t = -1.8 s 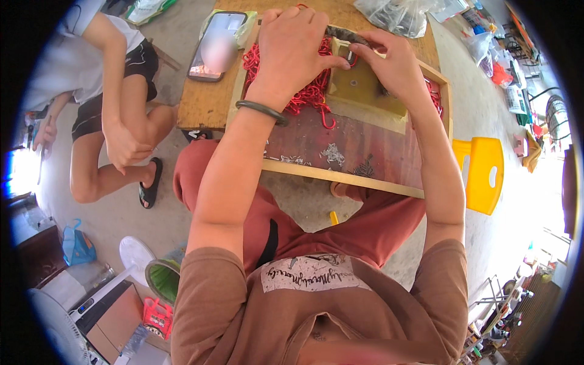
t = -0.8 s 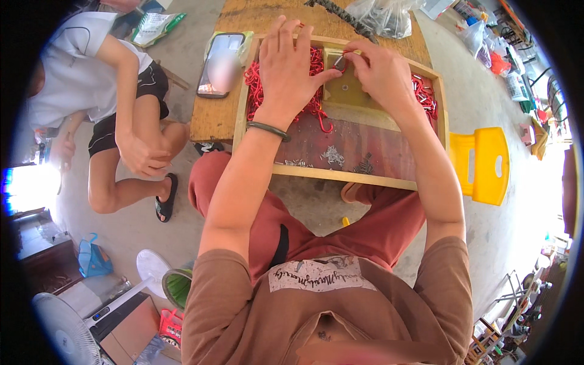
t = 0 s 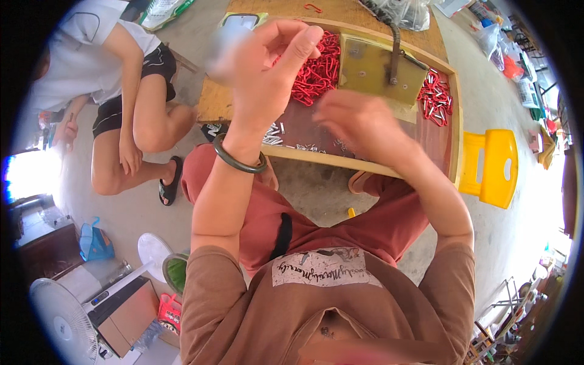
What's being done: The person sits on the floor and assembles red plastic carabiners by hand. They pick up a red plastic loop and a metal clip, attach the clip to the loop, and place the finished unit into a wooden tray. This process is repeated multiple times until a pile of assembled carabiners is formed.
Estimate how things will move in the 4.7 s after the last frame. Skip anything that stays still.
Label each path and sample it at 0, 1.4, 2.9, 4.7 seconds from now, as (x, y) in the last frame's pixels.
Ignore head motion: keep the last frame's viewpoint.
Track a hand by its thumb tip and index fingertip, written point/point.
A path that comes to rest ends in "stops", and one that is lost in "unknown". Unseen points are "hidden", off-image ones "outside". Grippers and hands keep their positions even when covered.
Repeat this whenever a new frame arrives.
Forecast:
silver metal gate clip: hidden (359, 103) (370, 108) (349, 84)
left hand: (320, 34)/(314, 36) (356, 109)/(355, 97) (366, 113)/(367, 105) (349, 83)/(348, 83)
right hand: (331, 125)/(324, 118) (371, 96)/(367, 96) (385, 128)/(382, 121) (346, 153)/(344, 146)

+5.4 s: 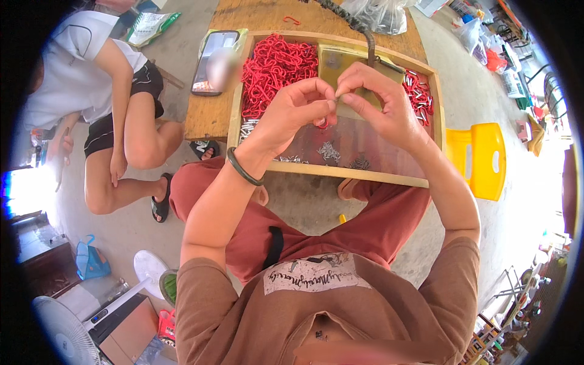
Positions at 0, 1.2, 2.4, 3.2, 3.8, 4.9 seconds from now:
red carabiner loop: (322, 123) (322, 123) (322, 123) (322, 123) (322, 123) (321, 88)
silver metal gate clip: (334, 99) (328, 92) (331, 91) (331, 93) (332, 58) (331, 58)
left hand: (331, 104)/(331, 101) (326, 99)/(324, 91) (318, 96)/(324, 90) (332, 99)/(330, 89) (289, 54)/(289, 53) (311, 69)/(313, 69)
right hand: (345, 98)/(343, 94) (345, 94)/(343, 92) (337, 92)/(335, 94) (340, 91)/(338, 80) (337, 50)/(337, 52) (323, 95)/(324, 98)

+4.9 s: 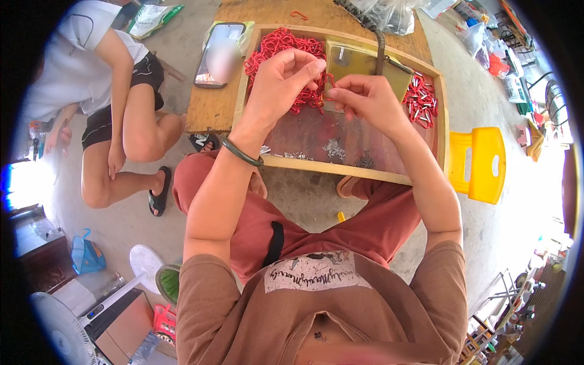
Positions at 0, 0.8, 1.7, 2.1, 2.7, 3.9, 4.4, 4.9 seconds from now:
metal press lever with wrapped handle: (363, 20) (369, 20) (365, 20) (369, 21) (322, 31) stops
red carabiner loop: (329, 85) (351, 52) (347, 52) stops
left hand: (321, 65)/(322, 65) (341, 52)/(330, 49) (340, 58)/(326, 57) (340, 62)/(323, 68) (340, 68)/(321, 53) (337, 64)/(310, 27) stops
right hand: (330, 92)/(331, 95) (355, 63)/(359, 30) (348, 68)/(351, 38) (349, 65)/(354, 36) (350, 55)/(336, 26) stops

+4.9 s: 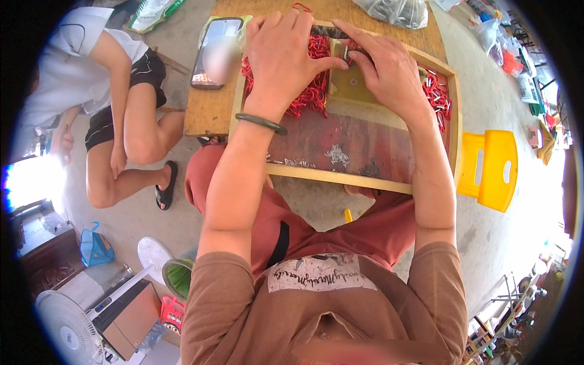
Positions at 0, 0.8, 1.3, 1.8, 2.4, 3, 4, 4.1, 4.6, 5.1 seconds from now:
right hand: (355, 51)/(335, 21) (339, 145)/(338, 140) (307, 156)/(305, 153) (299, 160)/(293, 152) (369, 56)/(369, 49) (359, 48)/(355, 39) (359, 42)/(361, 29) (363, 43)/(366, 33) (360, 71)/(361, 66) (314, 156)/(313, 152)

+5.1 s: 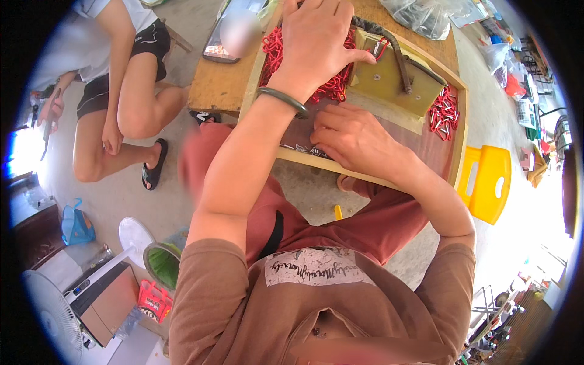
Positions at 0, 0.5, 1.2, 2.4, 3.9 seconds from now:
right hand: (326, 146)/(326, 141) (324, 142)/(324, 135) (311, 143)/(307, 138) (312, 145)/(310, 136) (391, 48)/(390, 41)

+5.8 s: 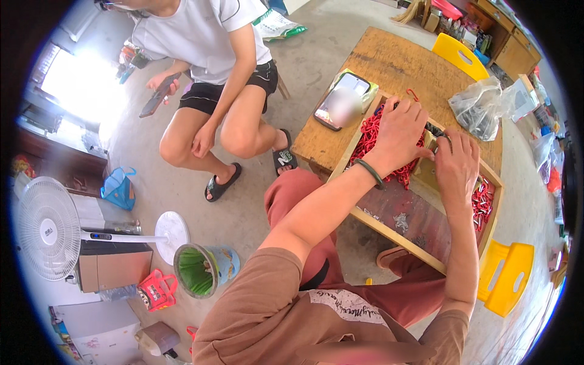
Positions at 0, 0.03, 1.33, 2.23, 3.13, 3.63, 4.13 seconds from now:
metal press lever with wrapped handle: (433, 130) (433, 130) (436, 131) (456, 113) stops
left hand: (430, 157)/(422, 118) (430, 157)/(422, 118) (432, 156)/(420, 121) (433, 156)/(432, 106) (432, 145)/(422, 140) (408, 134)/(401, 135) (409, 138)/(399, 138)
right hand: (441, 150)/(444, 141) (440, 151)/(444, 141) (442, 143)/(447, 137) (444, 147)/(442, 144) (494, 200)/(493, 194) (375, 204)/(375, 199) (357, 198)/(360, 192)

